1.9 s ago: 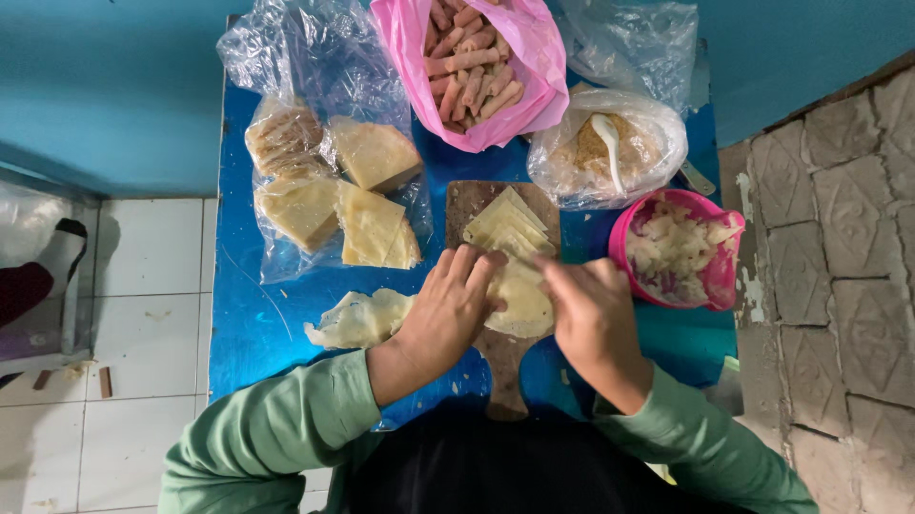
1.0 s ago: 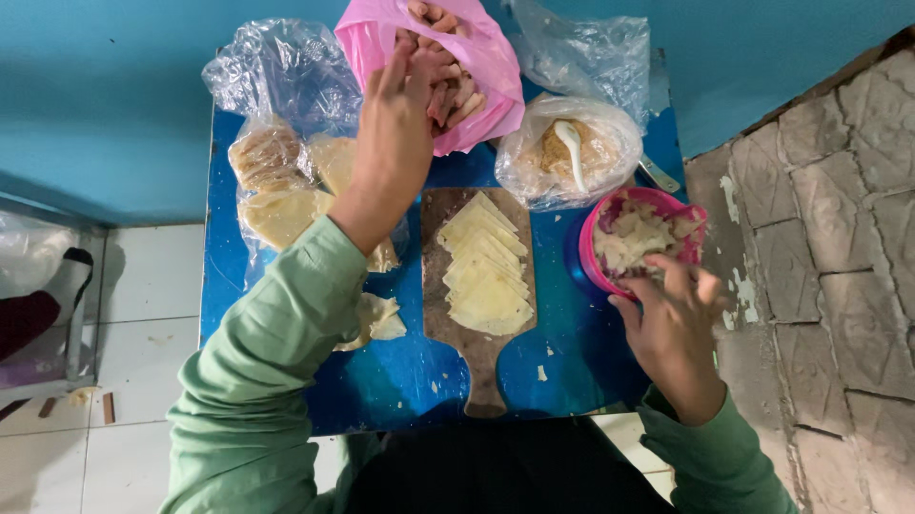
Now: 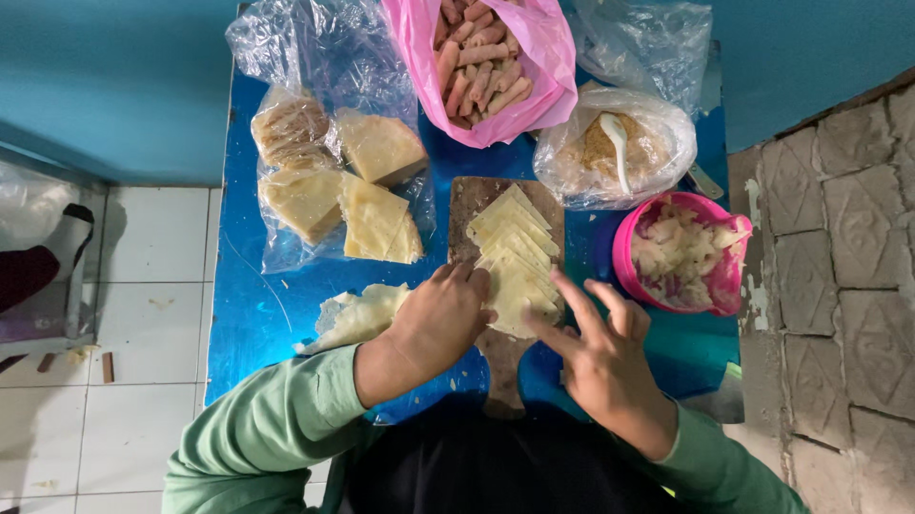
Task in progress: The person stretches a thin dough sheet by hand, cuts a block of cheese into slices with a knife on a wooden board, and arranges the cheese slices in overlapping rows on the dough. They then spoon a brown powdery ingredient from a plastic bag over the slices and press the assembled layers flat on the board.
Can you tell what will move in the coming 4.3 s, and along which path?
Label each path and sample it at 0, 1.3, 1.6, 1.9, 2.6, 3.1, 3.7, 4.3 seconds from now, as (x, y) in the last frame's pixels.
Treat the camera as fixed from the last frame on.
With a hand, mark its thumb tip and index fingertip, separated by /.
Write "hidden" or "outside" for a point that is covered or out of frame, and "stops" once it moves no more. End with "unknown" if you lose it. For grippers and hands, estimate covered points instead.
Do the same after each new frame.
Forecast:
white plastic spoon: (619, 146) (635, 141) (622, 142) (639, 186) (545, 318) (651, 146) (620, 148) (620, 148)
left hand: (490, 320)/(481, 291) (490, 317)/(482, 300) (493, 316)/(488, 303) (497, 313)/(490, 291) (495, 310)/(492, 287) (397, 306)/(398, 289) (424, 314)/(421, 305) (513, 319)/(528, 296)
right hand: (576, 347)/(525, 315) (644, 140)/(643, 141) (655, 142)/(651, 143) (679, 201)/(665, 197) (595, 353)/(575, 333) (664, 170)/(673, 143) (507, 303)/(509, 292) (551, 316)/(558, 300)

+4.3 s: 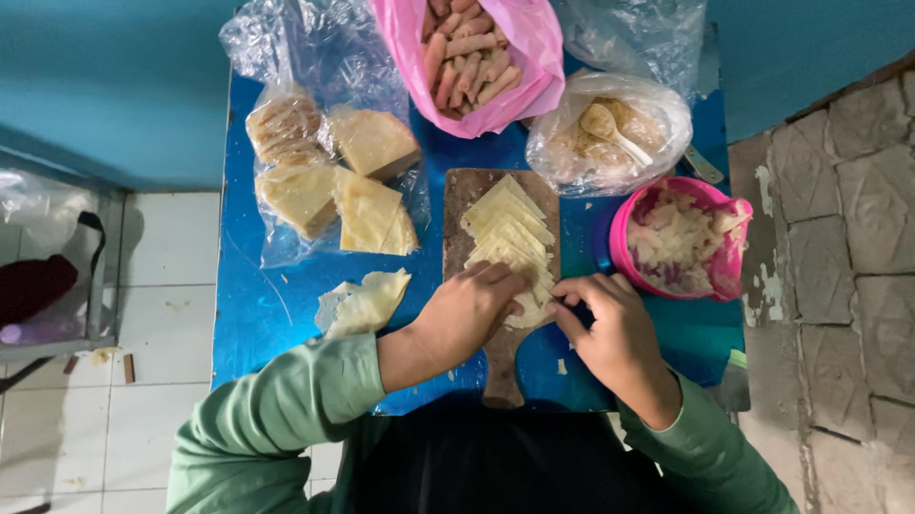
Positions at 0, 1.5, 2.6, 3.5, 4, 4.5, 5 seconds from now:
thin pale yellow dough wrapper: (528, 303) (522, 299) (521, 304) (511, 284) (510, 282) (506, 277) (503, 254)
left hand: (513, 311)/(527, 288) (510, 317)/(516, 308) (518, 325)/(512, 294) (504, 307)/(509, 286) (498, 305)/(509, 283) (503, 293)/(504, 279) (499, 279)/(504, 245)
right hand: (550, 307)/(557, 290) (531, 313)/(539, 304) (536, 302)/(537, 297) (535, 293)/(525, 284) (527, 297)/(525, 287) (526, 287)/(519, 275) (534, 273)/(521, 250)

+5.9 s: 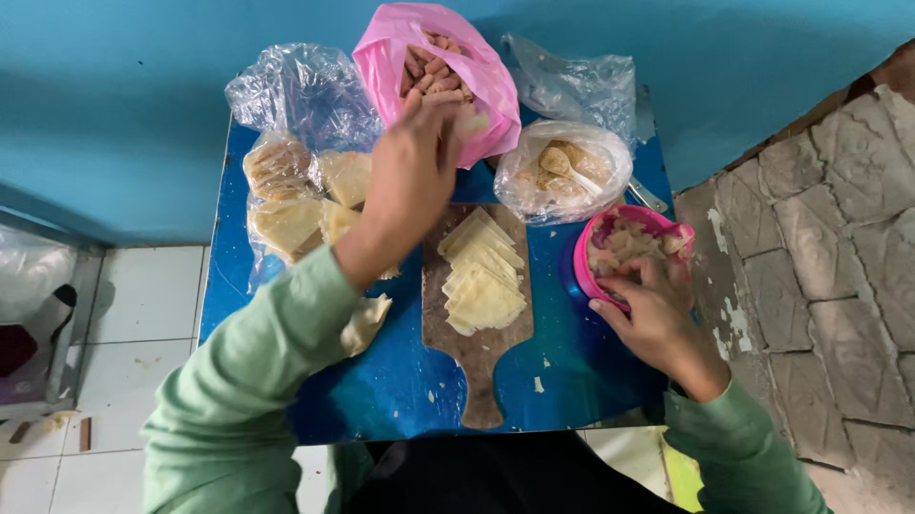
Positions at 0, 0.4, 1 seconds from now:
left hand: (458, 129)/(459, 114) (423, 159)/(436, 116) (470, 317)/(461, 294)
right hand: (594, 307)/(603, 280) (592, 307)/(599, 283) (543, 309)/(505, 283)

